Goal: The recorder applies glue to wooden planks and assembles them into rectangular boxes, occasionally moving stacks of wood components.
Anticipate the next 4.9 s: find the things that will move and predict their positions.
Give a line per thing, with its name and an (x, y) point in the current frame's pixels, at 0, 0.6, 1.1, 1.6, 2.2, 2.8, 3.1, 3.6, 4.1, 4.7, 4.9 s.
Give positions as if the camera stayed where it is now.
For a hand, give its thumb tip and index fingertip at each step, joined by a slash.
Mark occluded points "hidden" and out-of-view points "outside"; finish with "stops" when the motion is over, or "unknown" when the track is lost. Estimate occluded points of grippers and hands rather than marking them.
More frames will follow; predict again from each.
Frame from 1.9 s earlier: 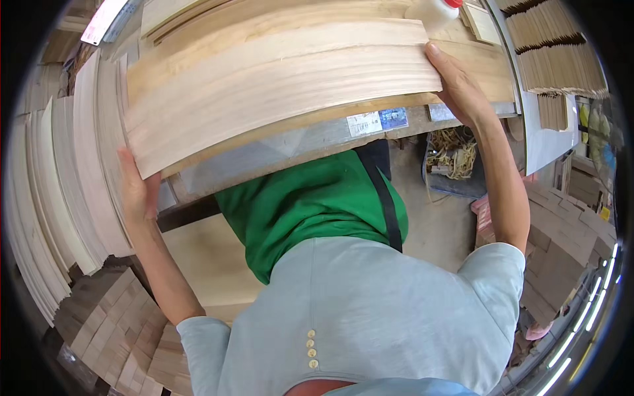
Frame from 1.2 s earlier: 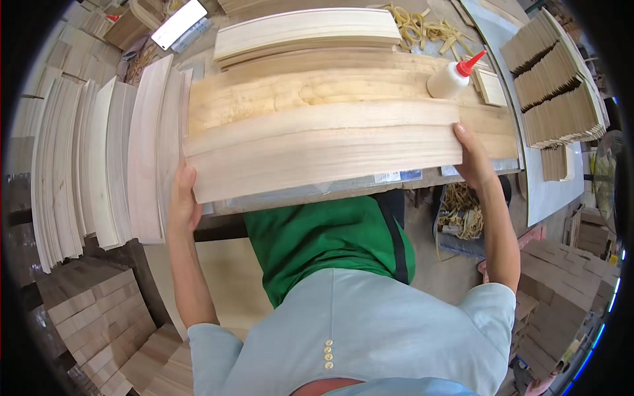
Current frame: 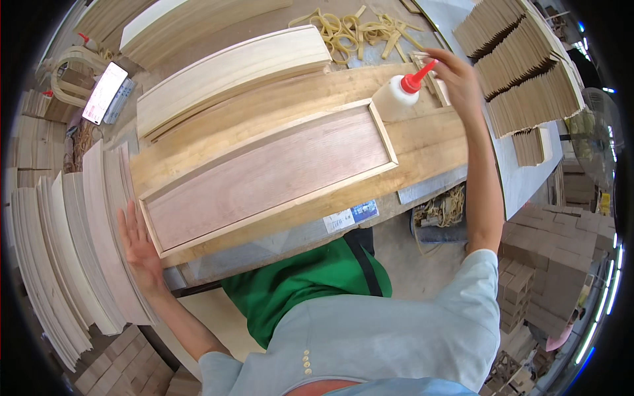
long rectangular wooden box: (269, 176) (269, 176) (269, 176) (269, 176) (269, 176) (269, 176) (269, 176) (261, 170) (265, 175) (269, 183) (254, 186)
yellow rubber band: (416, 45) (459, 34) (349, 224) (246, 197) (244, 144) (271, 196) (270, 195) (271, 198) (275, 200) hidden hidden
left hand: (131, 263)/(122, 209) (159, 297)/(148, 279) (347, 237)/(333, 200) (149, 251)/(138, 223) (139, 200)/(146, 187) (138, 188)/(142, 191) (139, 188)/(143, 191) (138, 188)/(148, 187) (138, 191)/(147, 183) (188, 259)/(151, 182) (187, 255)/(146, 185)
right hand: (432, 63)/(425, 51) (478, 24)/(479, 20) (355, 214)/(360, 203) (424, 128)/(417, 102) (388, 98)/(374, 92) (375, 93)/(365, 94) (375, 88)/(365, 92) (373, 98)/(365, 95) (379, 91)/(375, 92) (368, 131)/(369, 96) (377, 123)/(376, 88)

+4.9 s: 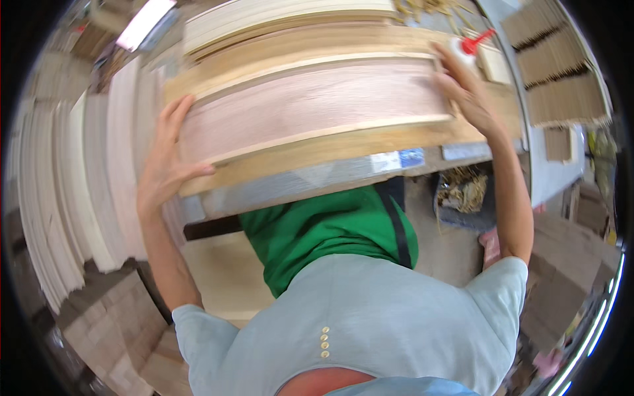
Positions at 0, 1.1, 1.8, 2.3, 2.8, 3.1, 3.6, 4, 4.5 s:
yellow rubber band: hidden hidden hidden outside outside (364, 12) (306, 122) (303, 87) (311, 140)
left hand: (220, 172)/(186, 97) (226, 176)/(182, 109) (182, 161)/(167, 126) (175, 196)/(167, 165) (174, 201)/(161, 179) (262, 152)/(227, 100) (173, 157)/(166, 128) (186, 126)/(194, 105) (179, 119)/(192, 110)
right hand: (437, 74)/(437, 47) (437, 137)/(444, 66) (407, 12)/(405, 7) (405, 16)/(400, 13) outside (397, 32)/(373, 31) (475, 97)/(469, 76) (453, 75)/(443, 64) (454, 67)/(440, 61)

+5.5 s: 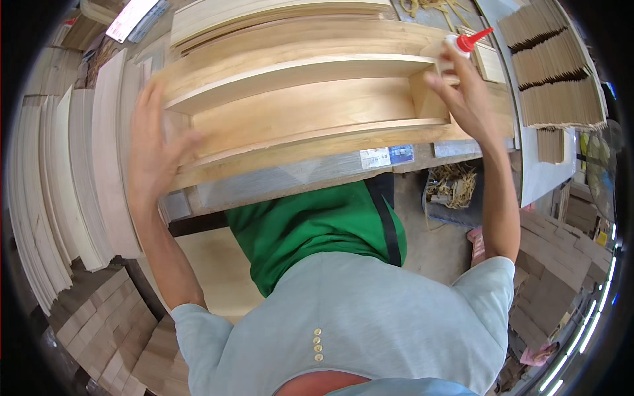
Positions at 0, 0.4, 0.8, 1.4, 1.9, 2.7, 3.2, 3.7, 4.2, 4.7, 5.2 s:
long rectangular wooden box: (312, 107) (306, 103) (299, 115) (285, 104) (280, 107) (290, 112) (291, 114) (306, 115) (297, 105) (317, 114) (319, 107)
yellow rubber band: hidden hidden hidden (282, 139) (282, 139) hidden hidden hidden (293, 144) (330, 151) (330, 146)
left hand: (188, 123)/(165, 84) (218, 164)/(215, 79) (218, 161)/(213, 83) (286, 152)/(290, 114) (280, 151)/(282, 114) (396, 134)/(401, 110) (343, 228)/(341, 162) (223, 175)/(198, 94) (182, 157)/(177, 125) (172, 169)/(166, 136) (166, 169)/(160, 141)
right hand: (426, 75)/(440, 49) (419, 122)/(400, 49) (414, 127)/(387, 56) (408, 122)/(368, 44) (411, 122)/(368, 47) (405, 127)/(366, 50) (407, 150)/(377, 62) (408, 133)/(390, 59) (458, 88)/(456, 63) (452, 86)/(442, 67) (434, 62)/(426, 63)

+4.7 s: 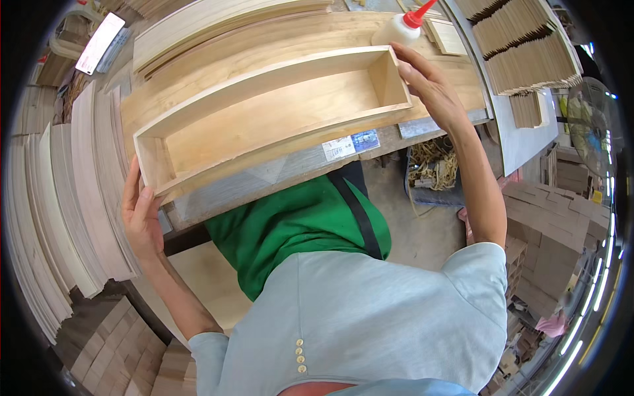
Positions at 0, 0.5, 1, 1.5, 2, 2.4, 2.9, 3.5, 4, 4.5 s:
long rectangular wooden box: (272, 114) (277, 108) (262, 117) (249, 123) (251, 86) (127, 363) hidden outside outside outside
yellow rubber band: (287, 147) (290, 143) (276, 149) (263, 156) (254, 103) hidden hidden hidden hidden hidden
left hand: (147, 186)/(139, 157) (142, 188)/(135, 163) (128, 156)/(122, 136) (173, 196)/(162, 179) (271, 237)/(239, 216) (175, 364)/(159, 384) unknown
right hand: (403, 62)/(392, 47) (383, 43)/(378, 46) (386, 46)/(376, 49) (351, 60)/(337, 44) (334, 44)/(319, 36) (142, 319)/(118, 306) (202, 337)/(188, 337) (224, 305)/(214, 306) (228, 295)/(219, 297) (230, 291)/(220, 293)

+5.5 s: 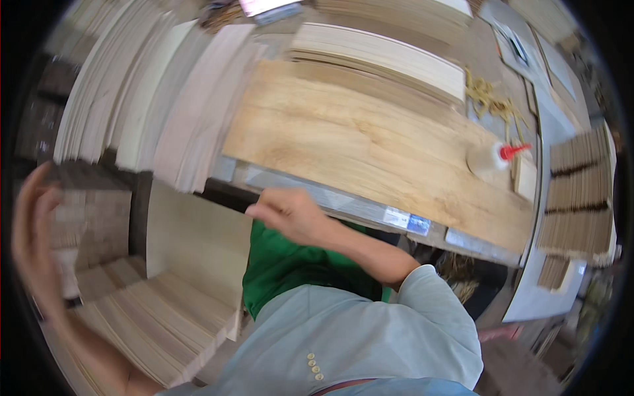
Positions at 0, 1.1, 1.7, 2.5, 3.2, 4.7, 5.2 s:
thick stack of pale wooden planks: (406, 10) outside outside (378, 30) (374, 61) stops
smaller stack of pale wooden planks: hidden (382, 20) (382, 20) (385, 14) (388, 10) hidden (393, 11)
left hand: (79, 166)/(77, 141) outside (368, 2)/outside outside outside unknown
right hand: (251, 211)/(261, 211) (460, 9)/(464, 21) outside/(467, 3) (485, 24)/(478, 28) (481, 31)/(482, 47) unknown

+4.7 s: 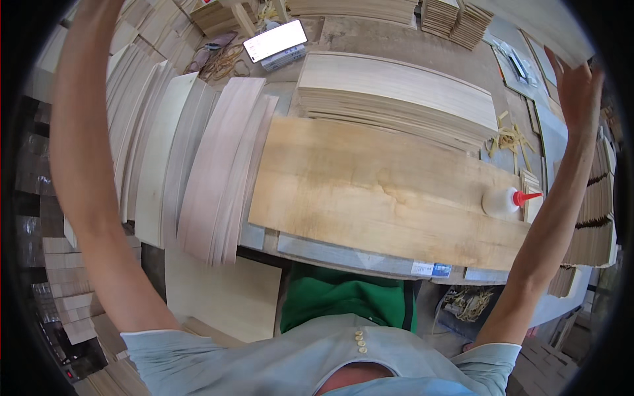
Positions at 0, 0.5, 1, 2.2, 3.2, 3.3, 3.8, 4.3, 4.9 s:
smaller stack of pale wooden planks: (540, 22) (426, 72) (433, 82) (425, 130) stops
thin pale wooden planks: hidden hidden hidden (434, 59) (388, 181) stops
thin pinkish wooden planks: hidden hidden hidden (443, 63) (392, 185) (390, 188) (381, 233) (384, 229) (382, 227)
left hand: outside (338, 24)/(335, 33) (379, 85)/(394, 40) (380, 72)/(393, 28) (348, 202)/(372, 165) (352, 205)/(373, 168) (339, 254)/(365, 222) (311, 238)/(311, 185) (318, 235)/(311, 181)
right hand: (581, 63)/(563, 35) (527, 92)/(512, 110) (510, 104)/(503, 114) (497, 205)/(508, 183) (462, 221)/(471, 205) (454, 223)/(467, 206) (440, 271)/(457, 250) (444, 263)/(466, 221) (486, 233)/(504, 212)

